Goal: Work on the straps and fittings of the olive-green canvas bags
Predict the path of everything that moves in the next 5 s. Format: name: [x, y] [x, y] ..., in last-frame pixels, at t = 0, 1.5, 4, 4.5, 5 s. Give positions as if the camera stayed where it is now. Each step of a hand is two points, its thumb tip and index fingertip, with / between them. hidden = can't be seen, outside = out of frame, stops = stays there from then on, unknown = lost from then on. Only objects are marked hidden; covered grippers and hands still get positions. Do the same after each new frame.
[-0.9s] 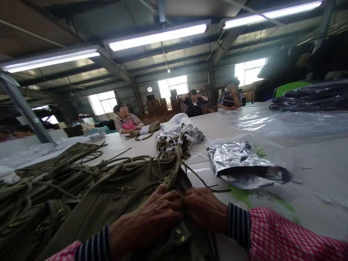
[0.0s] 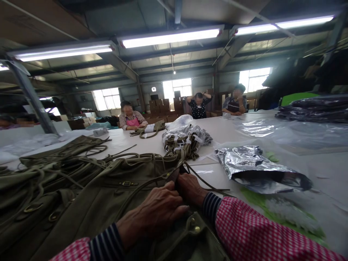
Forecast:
olive-green canvas bag: [122, 204] [123, 205] hidden [119, 212] [120, 213]
left hand: [187, 206]/[177, 215] [178, 213]/[174, 219] unknown
right hand: [175, 184]/[176, 185] [179, 191]/[175, 190] unknown

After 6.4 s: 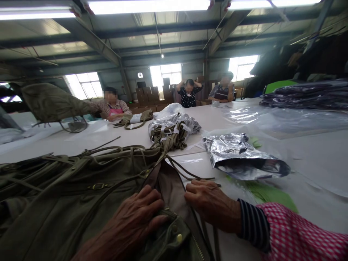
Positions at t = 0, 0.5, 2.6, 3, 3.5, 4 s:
olive-green canvas bag: [101, 209] [107, 198] [104, 207] [93, 209] [97, 206] [95, 209]
small green paper sheet: hidden hidden [268, 191] [166, 187] hidden hidden
left hand: [168, 216]/[165, 220] [170, 218]/[163, 213] [168, 213]/[163, 220] [169, 213]/[165, 215] [167, 216]/[166, 213] [168, 232]/[156, 228]
right hand: [190, 201]/[191, 206] [195, 200]/[194, 200] [265, 187]/[265, 196] [171, 186]/[171, 190] [161, 189]/[164, 191] [160, 189]/[158, 188]

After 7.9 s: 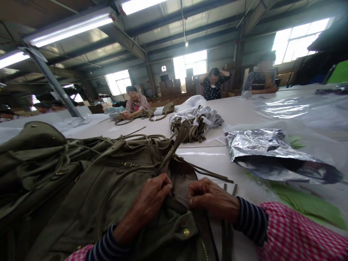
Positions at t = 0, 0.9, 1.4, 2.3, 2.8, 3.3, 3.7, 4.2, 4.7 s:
olive-green canvas bag: [122, 196] [123, 195] [117, 185] [122, 182] [114, 181] [117, 179] [120, 175] [119, 187] [123, 196]
folded olive strap with white band: hidden hidden hidden hidden hidden hidden [192, 133] [213, 147] [199, 180]
left hand: [170, 184]/[170, 192] [165, 191]/[170, 193] [174, 182]/[175, 184] [177, 182]/[175, 184] [183, 173]/[180, 177] [180, 178]/[179, 182] [182, 178]/[182, 182] stops
right hand: [193, 207]/[197, 205] [184, 195]/[184, 198] [184, 188]/[182, 190] [184, 192]/[183, 188] [185, 175]/[187, 173] [186, 136]/[188, 140] [192, 127]/[197, 125] [202, 137]/[206, 130] [209, 183]/[204, 175]

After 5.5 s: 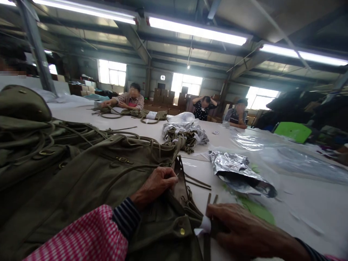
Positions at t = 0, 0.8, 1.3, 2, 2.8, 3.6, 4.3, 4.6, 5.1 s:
olive-green canvas bag: [117, 192] [111, 195] [113, 193] [114, 188] [116, 189] [108, 187] [114, 185] [120, 179] [131, 175]
folded olive strap with white band: [204, 223] [203, 221] [202, 222] [201, 219] [200, 218] [189, 207] [201, 217] [202, 219] [209, 220]
left hand: [178, 179]/[175, 184] [179, 190]/[177, 194] [178, 191]/[177, 196] [179, 179]/[179, 183] [178, 182]/[180, 186] [177, 183]/[178, 186] [175, 182]/[175, 187] [179, 184]/[177, 189] [177, 201]/[183, 196]
right hand: [220, 231]/[214, 227] [187, 187]/[186, 184] [183, 191]/[181, 189] [181, 175]/[183, 180] [180, 178]/[180, 184] [178, 178]/[180, 185] [178, 178]/[179, 184] [179, 181]/[181, 185] [225, 238]/[215, 222]

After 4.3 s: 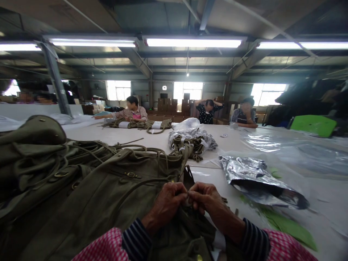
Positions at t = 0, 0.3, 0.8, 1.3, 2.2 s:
olive-green canvas bag: [122, 204] [128, 198] [138, 194] [150, 191] [139, 188]
folded olive strap with white band: [219, 239] [221, 241] [229, 243] [198, 199] hidden
left hand: [186, 196]/[186, 202] [189, 199]/[188, 205] [189, 220]/[195, 213] [186, 188]/[187, 199] [186, 194]/[185, 191]
right hand: [188, 193]/[190, 199] [190, 195]/[192, 199] outside/[237, 245] [196, 203]/[194, 195] [198, 173]/[197, 170]

